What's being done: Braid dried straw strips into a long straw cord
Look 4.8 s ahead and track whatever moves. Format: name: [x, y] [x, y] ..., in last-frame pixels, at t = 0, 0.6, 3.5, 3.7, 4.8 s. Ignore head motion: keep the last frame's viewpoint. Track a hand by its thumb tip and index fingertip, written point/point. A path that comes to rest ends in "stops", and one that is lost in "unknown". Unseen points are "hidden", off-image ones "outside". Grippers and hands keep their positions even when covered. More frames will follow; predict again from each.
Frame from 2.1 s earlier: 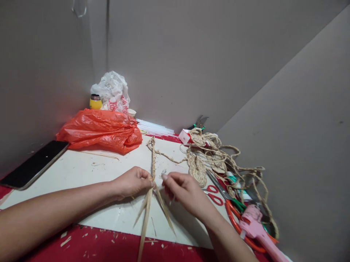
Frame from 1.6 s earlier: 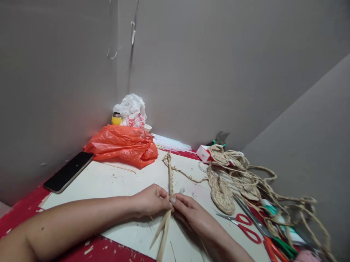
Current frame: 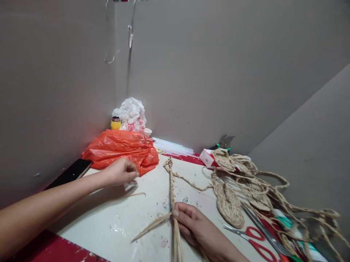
red plastic bag: [122, 149] [122, 155] hidden [123, 158] [126, 157]
bundle of dried straw strips: hidden hidden [136, 158] [131, 149] [134, 155]
left hand: [138, 174]/[137, 177] [118, 179]/[118, 183] unknown

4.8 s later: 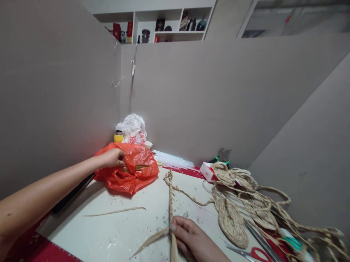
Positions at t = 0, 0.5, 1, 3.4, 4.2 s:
braided straw cord: [171, 207] [171, 208] [172, 208] [172, 207] [174, 217]
red plastic bag: [128, 169] [128, 169] [127, 170] [124, 158] [124, 158]
bundle of dried straw strips: [136, 167] [136, 155] [133, 150] [130, 135] [127, 167]
left hand: [123, 164]/[121, 164] [120, 160]/[119, 163] [129, 148]/[127, 148] [124, 144]/[123, 146] [118, 171]/[115, 175]
right hand: [168, 221]/[176, 234] [169, 221]/[175, 234] [168, 222]/[175, 234] [168, 222]/[174, 233] [168, 230]/[174, 238]

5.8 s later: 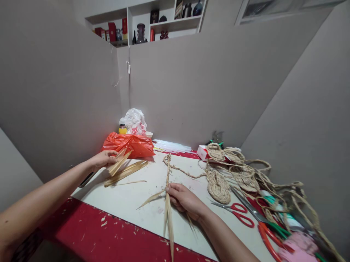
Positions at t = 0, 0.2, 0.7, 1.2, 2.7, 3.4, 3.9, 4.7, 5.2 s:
wide dried husk strip: [119, 163] [117, 168] [113, 172] [117, 164] [121, 161] [126, 167] [131, 165] [140, 176] [153, 191]
translucent pointed husk piece: hidden hidden hidden hidden hidden hidden hidden [146, 175] [159, 191]
left hand: [120, 162]/[120, 157] [121, 167]/[122, 160] [118, 164]/[118, 159] [119, 174]/[119, 178] [127, 159]/[124, 159] [131, 166]/[133, 162] [132, 163]/[129, 161] [142, 173]/[148, 168] [157, 183]/[160, 182]

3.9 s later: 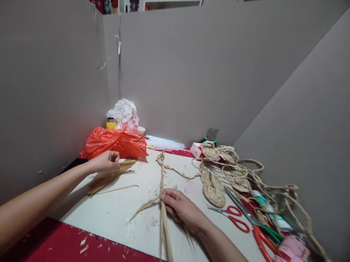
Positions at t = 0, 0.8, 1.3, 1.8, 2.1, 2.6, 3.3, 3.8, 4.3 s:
wide dried husk strip: [119, 168] [130, 183] [146, 203] [149, 205] [138, 199] [144, 189] [122, 166] [139, 198] [149, 211]
translucent pointed husk piece: hidden [138, 183] [155, 207] [158, 212] [155, 205] [155, 215] [122, 184] [119, 171] [119, 171]
left hand: [121, 166]/[117, 163] [133, 180]/[140, 173] [152, 194]/[154, 191] [156, 199]/[160, 194] [146, 185]/[146, 182] [159, 194]/[152, 195] [129, 171]/[124, 172] [153, 189]/[152, 189] [157, 197]/[153, 195]

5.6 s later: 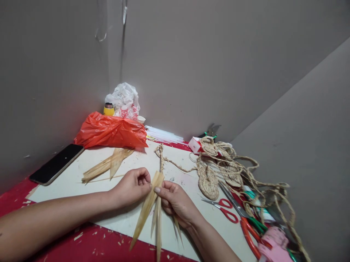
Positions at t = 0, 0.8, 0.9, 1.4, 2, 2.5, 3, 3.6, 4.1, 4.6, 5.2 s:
wide dried husk strip: [148, 204] [142, 198] [142, 199] [142, 202] [132, 160] [98, 160] stops
left hand: [151, 189]/[149, 186] [151, 185]/[149, 178] [155, 189]/[152, 182] [158, 192]/[157, 193] [144, 154]/[143, 152] [139, 169]/[136, 172] [155, 187]/[156, 186] [153, 180]/[153, 183] [159, 186]/[157, 186] [157, 185]/[157, 195] [154, 185]/[153, 188]
right hand: [155, 188]/[160, 192] [155, 190]/[152, 189] [154, 190]/[153, 189] [155, 188]/[156, 191] [153, 190]/[155, 194] [151, 191]/[154, 193] [151, 190]/[155, 193] [154, 190]/[156, 193] [157, 187]/[156, 192] [160, 183]/[160, 199] [156, 184]/[161, 197]

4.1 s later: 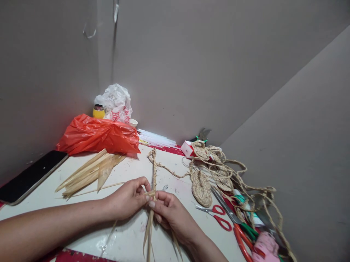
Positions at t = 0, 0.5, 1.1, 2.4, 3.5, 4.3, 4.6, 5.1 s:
left hand: [152, 199]/[150, 198] [150, 198]/[150, 208] [147, 197]/[146, 200] [146, 197]/[142, 204] [145, 196]/[144, 201] [147, 206]/[148, 201] [153, 210]/[152, 201] [153, 198]/[152, 201]
right hand: [150, 200]/[149, 205] [153, 195]/[154, 213] [149, 196]/[155, 210] [147, 197]/[149, 210] [148, 195]/[155, 207] [151, 191]/[157, 208] [153, 191]/[158, 203] [152, 198]/[157, 208]

